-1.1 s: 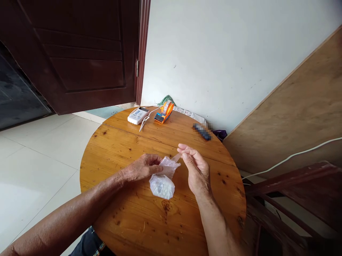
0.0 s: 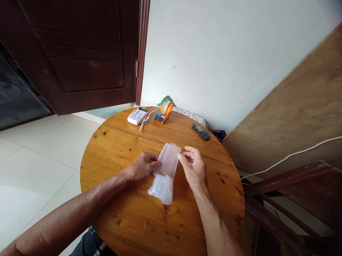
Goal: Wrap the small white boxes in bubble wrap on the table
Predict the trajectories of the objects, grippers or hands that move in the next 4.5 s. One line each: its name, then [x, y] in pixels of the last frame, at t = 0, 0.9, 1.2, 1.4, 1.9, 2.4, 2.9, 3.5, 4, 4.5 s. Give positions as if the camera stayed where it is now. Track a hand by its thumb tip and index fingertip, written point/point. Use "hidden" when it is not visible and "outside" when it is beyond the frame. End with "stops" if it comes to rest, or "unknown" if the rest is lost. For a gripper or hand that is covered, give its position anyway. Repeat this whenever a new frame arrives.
pink bubble wrap sheet: [165, 173] [169, 163] [170, 164] [170, 164] [170, 161] [167, 160] [167, 160] [166, 161] [159, 168] [163, 168]
small white box: [162, 188] [162, 168] stops
left hand: [162, 164]/[158, 167] [157, 151]/[152, 153] [163, 164]/[157, 160] [159, 167]/[159, 161] [148, 156]/[149, 156] [141, 151]/[145, 146] [155, 152]/[155, 154] [153, 150]/[156, 149] [157, 186]/[157, 192] [148, 195]/[161, 197]
right hand: [180, 154]/[184, 149] [180, 154]/[181, 162] [180, 154]/[182, 162] [180, 154]/[182, 161] [184, 153]/[184, 157] [186, 157]/[186, 152] stops

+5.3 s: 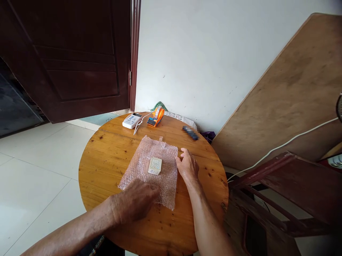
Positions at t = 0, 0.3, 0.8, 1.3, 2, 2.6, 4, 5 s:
small white box: [155, 166] [155, 166] [154, 165] [200, 166] [201, 168] [201, 168] [198, 160] [163, 159]
left hand: [149, 199]/[152, 201] [161, 197]/[161, 200] [165, 195]/[166, 193] [168, 206]/[165, 195] [165, 204]/[168, 198] [151, 172]/[152, 156] [171, 196]/[169, 172] [148, 182]/[152, 159]
right hand: [179, 158]/[180, 150] [178, 156]/[179, 150] [157, 170]/[154, 155] [201, 168]/[203, 158] [164, 161]/[162, 153] [170, 159]/[171, 154] [196, 164]/[197, 159] [161, 162]/[162, 155]

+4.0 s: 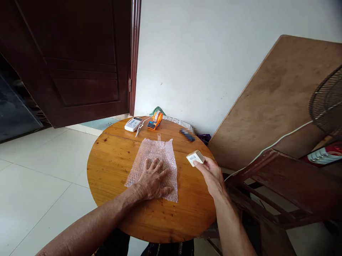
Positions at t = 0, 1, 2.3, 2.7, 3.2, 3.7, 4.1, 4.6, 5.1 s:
pink bubble wrap sheet: [154, 168] [154, 168] [154, 168] [156, 169] [156, 157] [158, 155] stops
small white box: [195, 158] [163, 157] [156, 163] stops
left hand: [172, 190]/[169, 170] [151, 179]/[153, 159] [148, 180]/[150, 162] [138, 189]/[142, 190] [143, 171]/[146, 173] [149, 158]/[150, 157] [153, 159]/[152, 158] [153, 161]/[152, 161] [153, 161]/[155, 157]
right hand: [193, 161]/[194, 157] [162, 160]/[163, 154] [158, 169]/[157, 158] [158, 169]/[157, 158] [162, 163]/[161, 154] [163, 162]/[164, 163] [163, 161]/[165, 164] stops

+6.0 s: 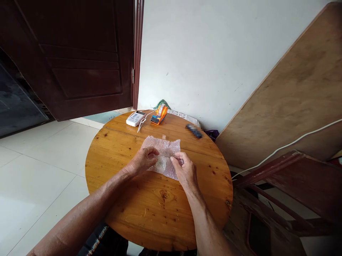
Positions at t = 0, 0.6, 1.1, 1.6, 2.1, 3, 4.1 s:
pink bubble wrap sheet: [161, 156] [159, 152] [160, 153] [158, 152] [164, 152] [169, 157] [169, 157]
left hand: [155, 160]/[158, 156] [157, 159]/[159, 156] [146, 157]/[150, 150] [140, 158]/[138, 152] [152, 158]/[153, 159] [158, 165]/[156, 169] [162, 164]/[164, 162]
right hand: [173, 157]/[173, 155] [162, 165]/[154, 163] [160, 164]/[154, 163] [156, 166]/[154, 165] [158, 165]/[154, 159] [181, 167]/[185, 159] [173, 163]/[178, 152]

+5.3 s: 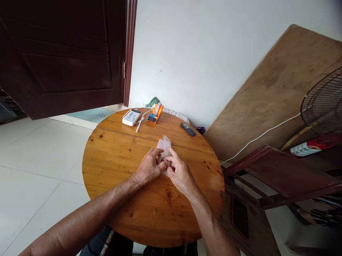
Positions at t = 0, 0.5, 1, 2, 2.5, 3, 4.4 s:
pink bubble wrap sheet: [165, 152] [165, 154] [165, 154] [165, 152] [166, 153] [165, 159] [161, 166]
left hand: [164, 162]/[164, 152] [161, 165]/[166, 153] [163, 164]/[168, 161] [162, 165]/[168, 158] [162, 164]/[167, 158] [160, 162]/[157, 153] [161, 161]/[154, 163]
right hand: [168, 166]/[166, 146] [176, 156]/[174, 147] [176, 149]/[175, 144] [166, 143]/[165, 142] [167, 148]/[168, 148] [169, 157]/[168, 158] [166, 160]/[164, 161]

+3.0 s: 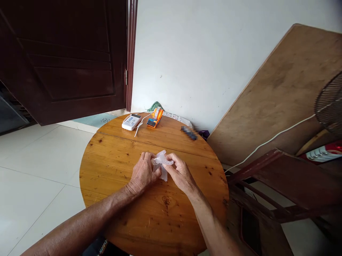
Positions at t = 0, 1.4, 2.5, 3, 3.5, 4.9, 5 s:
pink bubble wrap sheet: [161, 164] [158, 171] [157, 166] stops
small white box: hidden [158, 174] [157, 168] stops
left hand: [157, 167]/[155, 157] [158, 166]/[151, 168] [159, 160]/[158, 156] [154, 158]/[153, 151] [153, 161]/[154, 158] stops
right hand: [165, 162]/[165, 163] [162, 165]/[161, 166] [159, 150]/[159, 155] [158, 152]/[157, 157] [158, 150]/[157, 156] [158, 158]/[155, 160] [159, 159]/[155, 161]

